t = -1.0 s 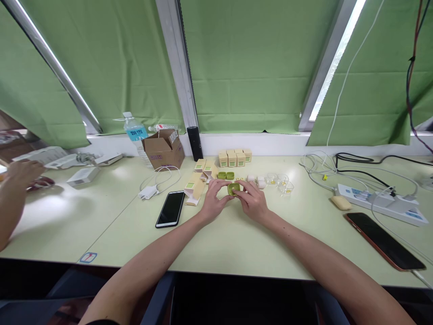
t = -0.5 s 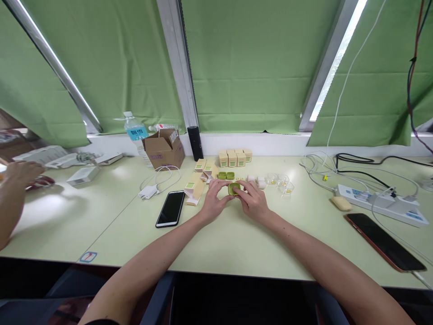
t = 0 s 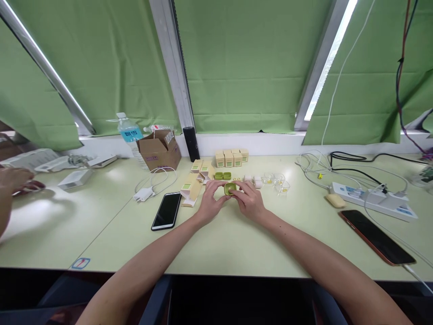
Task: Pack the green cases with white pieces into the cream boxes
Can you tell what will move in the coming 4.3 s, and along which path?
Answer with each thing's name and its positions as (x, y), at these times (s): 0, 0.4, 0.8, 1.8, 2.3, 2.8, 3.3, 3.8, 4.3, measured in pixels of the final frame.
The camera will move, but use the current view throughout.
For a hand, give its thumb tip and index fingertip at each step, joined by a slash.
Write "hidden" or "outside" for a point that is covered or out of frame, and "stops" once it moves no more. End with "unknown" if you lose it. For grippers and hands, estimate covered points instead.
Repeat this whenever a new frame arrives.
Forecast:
green case: (230, 189) (222, 183) (224, 184) (225, 186) (227, 189) (228, 192) (228, 192) (226, 191) (222, 187)
white piece: (248, 179) (248, 179) (247, 178) (246, 180) (235, 186) (234, 190) (234, 191) (232, 190) (227, 187)
left hand: (230, 194)/(228, 185) (223, 189)/(218, 179) (225, 190)/(220, 181) (226, 192)/(223, 181) (228, 196)/(226, 184) (228, 197)/(228, 187) (230, 198)/(229, 187) (230, 197)/(231, 185) (229, 191)/(226, 178)
right hand: (234, 194)/(229, 192) (248, 184)/(243, 176) (252, 186)/(249, 174) (243, 181)/(246, 173) (234, 189)/(235, 185) (231, 192)/(232, 188) (231, 192)/(231, 188) (229, 192)/(229, 190) (231, 195)/(231, 183)

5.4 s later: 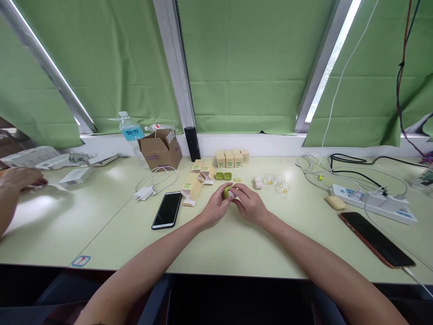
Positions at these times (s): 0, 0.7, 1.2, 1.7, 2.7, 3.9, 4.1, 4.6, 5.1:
clear plastic lid: (283, 189) (283, 189) (283, 189) (283, 189) (283, 189) hidden hidden (277, 193) (264, 201)
left hand: (233, 194)/(233, 184) (234, 192)/(235, 188) (232, 195)/(234, 187) (233, 195)/(232, 185) (234, 196)/(236, 188) (224, 188)/(228, 183) stops
right hand: (236, 198)/(227, 190) (235, 196)/(228, 192) (235, 196)/(229, 191) (235, 196)/(229, 191) (234, 199)/(227, 187) (272, 186)/(274, 184) (280, 189)/(279, 187) (277, 191)/(276, 186) (253, 189)/(261, 197)

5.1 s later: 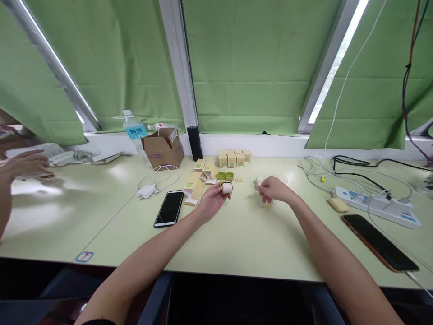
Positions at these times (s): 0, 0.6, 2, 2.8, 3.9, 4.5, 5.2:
green case: (225, 188) (225, 186) (232, 189) (232, 192) (234, 190) (236, 190) (239, 190)
white piece: (227, 188) (226, 187) (234, 194) hidden hidden hidden hidden
clear plastic lid: (267, 201) (265, 200) (238, 199) (236, 199) (235, 195) (236, 196) (239, 197)
cream box: (194, 189) (194, 189) (194, 189) (194, 189) (194, 189) (194, 189) (199, 182)
left hand: (223, 188)/(230, 183) (222, 188)/(229, 182) (232, 195)/(234, 185) (233, 197)/(235, 188) (235, 195)/(231, 188) (230, 195)/(227, 185) (201, 190)/(194, 177)
right hand: (255, 190)/(262, 197) (268, 208)/(263, 196) (238, 199)/(233, 198) (238, 199)/(233, 197) (234, 196)/(237, 187) (235, 196)/(241, 189) (240, 199)/(240, 188)

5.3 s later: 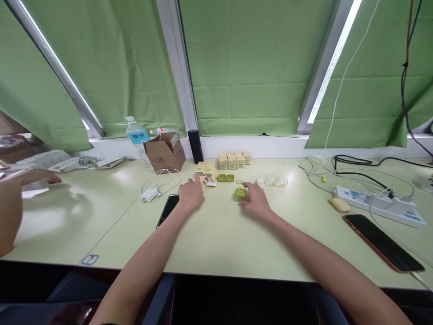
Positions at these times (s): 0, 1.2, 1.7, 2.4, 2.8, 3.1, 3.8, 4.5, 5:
cream box: (200, 182) (236, 184) (235, 184) (237, 182) (234, 183) (232, 183) (233, 183) (233, 182) (230, 181)
left hand: (200, 192)/(196, 178) (231, 196)/(232, 185) (230, 195)/(231, 187) (236, 203)/(233, 181) (231, 196)/(228, 183) (230, 196)/(227, 185) (232, 196)/(229, 186) (231, 193)/(229, 188) (231, 196)/(225, 188)
right hand: (242, 200)/(242, 186) (241, 196)/(239, 185) (238, 196)/(237, 188) (239, 192)/(240, 183) (239, 197)/(237, 187) (237, 200)/(235, 188) (236, 197)/(236, 187) (238, 194)/(235, 189) (235, 204)/(225, 195)

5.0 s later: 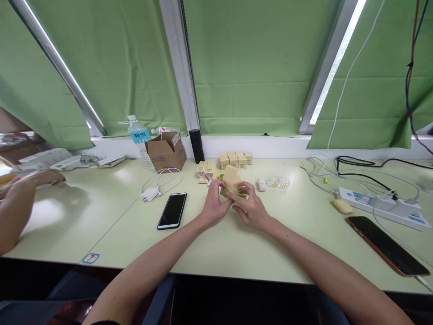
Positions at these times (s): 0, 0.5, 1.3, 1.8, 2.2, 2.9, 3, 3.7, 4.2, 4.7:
green case: hidden (241, 192) (252, 180) (242, 190) (241, 189) (238, 192) (238, 192) (239, 195) stops
clear plastic lid: hidden (241, 199) (249, 184) (238, 193) (239, 195) hidden hidden hidden hidden hidden
cream box: (231, 181) (225, 191) (233, 194) (239, 202) stops
left hand: (232, 196)/(226, 188) (226, 197)/(220, 182) (232, 198)/(231, 185) (236, 202)/(237, 193) (234, 201)/(235, 192) (235, 200)/(233, 191) (235, 201)/(234, 191) (236, 202)/(235, 192) (236, 202)/(236, 190) (235, 201)/(238, 187)
right hand: (236, 205)/(226, 195) (241, 199)/(242, 185) (249, 186)/(250, 178) (241, 198)/(240, 183) (244, 196)/(239, 182) (242, 196)/(237, 191) (243, 193)/(238, 192) (243, 192)/(239, 196) (245, 189)/(239, 189) (246, 188)/(244, 186)

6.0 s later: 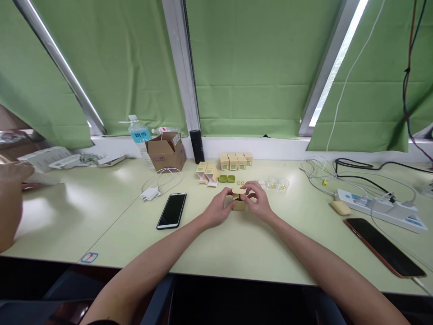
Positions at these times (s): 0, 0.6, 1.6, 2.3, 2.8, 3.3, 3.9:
cream box: (239, 200) (239, 200) (239, 201) (238, 199) (239, 192) (242, 184) (254, 166)
left hand: (235, 201)/(236, 195) (233, 200)/(234, 192) (233, 200)/(235, 200) (226, 201)/(233, 192) (232, 217)/(247, 216) (234, 219)/(245, 224) (234, 219)/(242, 224)
right hand: (242, 195)/(241, 191) (242, 197)/(242, 196) (243, 197)/(245, 204) (245, 195)/(245, 203) (243, 197)/(242, 184) (245, 188)/(246, 176) (256, 167)/(258, 160)

